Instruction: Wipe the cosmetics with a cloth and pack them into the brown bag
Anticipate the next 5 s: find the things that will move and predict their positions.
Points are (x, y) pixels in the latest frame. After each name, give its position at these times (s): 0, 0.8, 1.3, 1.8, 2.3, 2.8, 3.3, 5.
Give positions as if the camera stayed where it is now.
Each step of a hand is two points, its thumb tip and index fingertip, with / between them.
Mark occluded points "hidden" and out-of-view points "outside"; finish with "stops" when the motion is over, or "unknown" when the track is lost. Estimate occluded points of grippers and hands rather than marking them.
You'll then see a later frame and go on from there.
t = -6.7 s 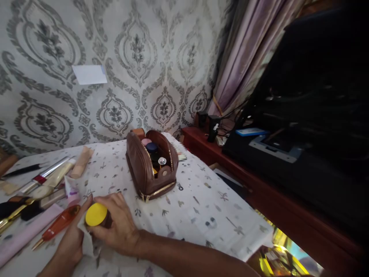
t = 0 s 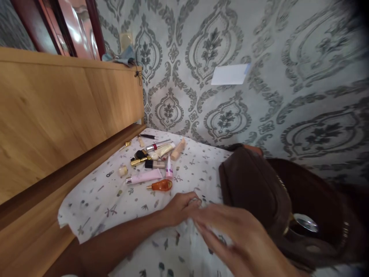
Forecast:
white wiping cloth: (193, 203) (194, 208) (195, 208) (196, 206) hidden hidden (179, 193) (183, 201)
orange bottle with gold top: (162, 185) (162, 185) (162, 185) (162, 185) (159, 186) (169, 173) (203, 188) (188, 212)
short pink and purple tube: (169, 168) (173, 169) (179, 171) (180, 170) (174, 166) stops
left hand: (200, 204)/(198, 211) (198, 207)/(201, 212) (201, 207)/(205, 210) (201, 208)/(201, 213) (199, 215)/(207, 211) (200, 217)/(207, 215) (178, 171)/(183, 172) (183, 174)/(186, 187)
right hand: (197, 218)/(186, 216) (169, 174)/(167, 173) (176, 175)/(175, 171) (175, 176)/(177, 169) (163, 188)/(164, 182) (168, 180)/(167, 168) (203, 191)/(202, 185) (197, 206)/(185, 207)

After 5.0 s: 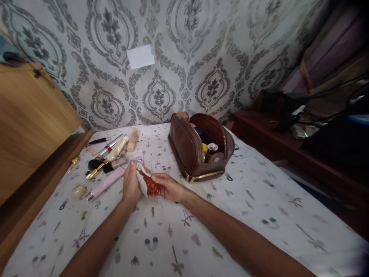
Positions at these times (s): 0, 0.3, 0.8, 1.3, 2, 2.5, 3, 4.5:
white wiping cloth: (141, 182) (140, 185) (147, 184) (143, 180) (147, 184) (148, 185) hidden (148, 192)
orange bottle with gold top: (152, 186) (149, 191) (155, 177) (151, 173) (155, 171) (151, 170) (157, 171) (154, 179)
left hand: (132, 160)/(141, 169) (133, 160)/(143, 173) (147, 166)/(145, 161) (139, 162)/(143, 156) (143, 163)/(147, 162) (144, 164)/(148, 165) unknown
right hand: (151, 178)/(147, 185) (149, 185)/(145, 186) (145, 186)/(150, 175) (146, 183)/(150, 170) (149, 180)/(151, 167) (152, 176)/(151, 172) (161, 165)/(163, 168) (161, 173)/(161, 169)

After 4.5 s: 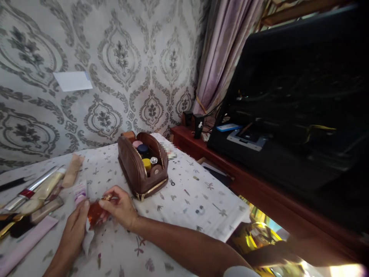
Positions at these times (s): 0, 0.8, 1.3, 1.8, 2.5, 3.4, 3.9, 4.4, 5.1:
white wiping cloth: (88, 235) (83, 231) (82, 229) (88, 213) (89, 220) (88, 228) (88, 230) (88, 232) hidden
orange bottle with gold top: (99, 212) (95, 208) (91, 206) (95, 204) (99, 215) (92, 215) (96, 203) (95, 206) (151, 203)
left hand: (90, 200)/(93, 209) (85, 202)/(91, 207) (78, 201)/(85, 203) (80, 205)/(90, 190) (86, 202)/(86, 192) (83, 201)/(89, 193) unknown
right hand: (98, 204)/(104, 198) (95, 202)/(101, 200) (89, 209)/(92, 202) (92, 206)/(92, 199) (93, 205)/(91, 210) (87, 220)/(92, 213) (94, 205)/(96, 199) (85, 215)/(91, 211) (155, 209)/(147, 198)

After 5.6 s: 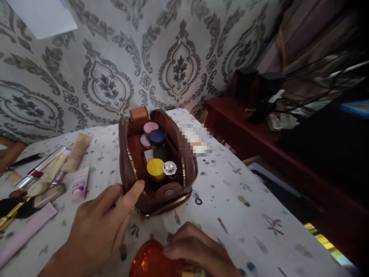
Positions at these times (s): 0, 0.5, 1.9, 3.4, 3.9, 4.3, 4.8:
left hand: (125, 203)/(146, 180) (122, 201)/(143, 184) (125, 214)/(131, 192) (130, 219)/(131, 200) (130, 220)/(132, 200) (129, 221)/(131, 203) (129, 221)/(131, 205)

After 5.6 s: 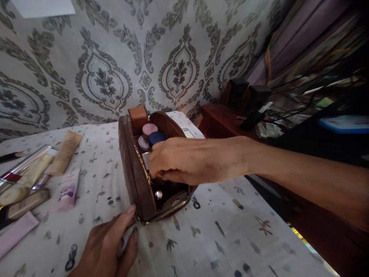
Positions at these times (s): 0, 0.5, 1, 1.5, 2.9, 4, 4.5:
white wiping cloth: (126, 238) (116, 245) (88, 230) (87, 238) (30, 245) hidden hidden
left hand: (129, 231)/(130, 213) (124, 230)/(123, 202) (92, 219)/(97, 202) (77, 233)/(93, 220) (23, 222)/(27, 212) outside (25, 155)/(20, 150)
right hand: (164, 174)/(164, 187) (165, 159)/(160, 169) (136, 215)/(128, 214) outside/(79, 264) outside/(35, 273) outside/(44, 270) unknown

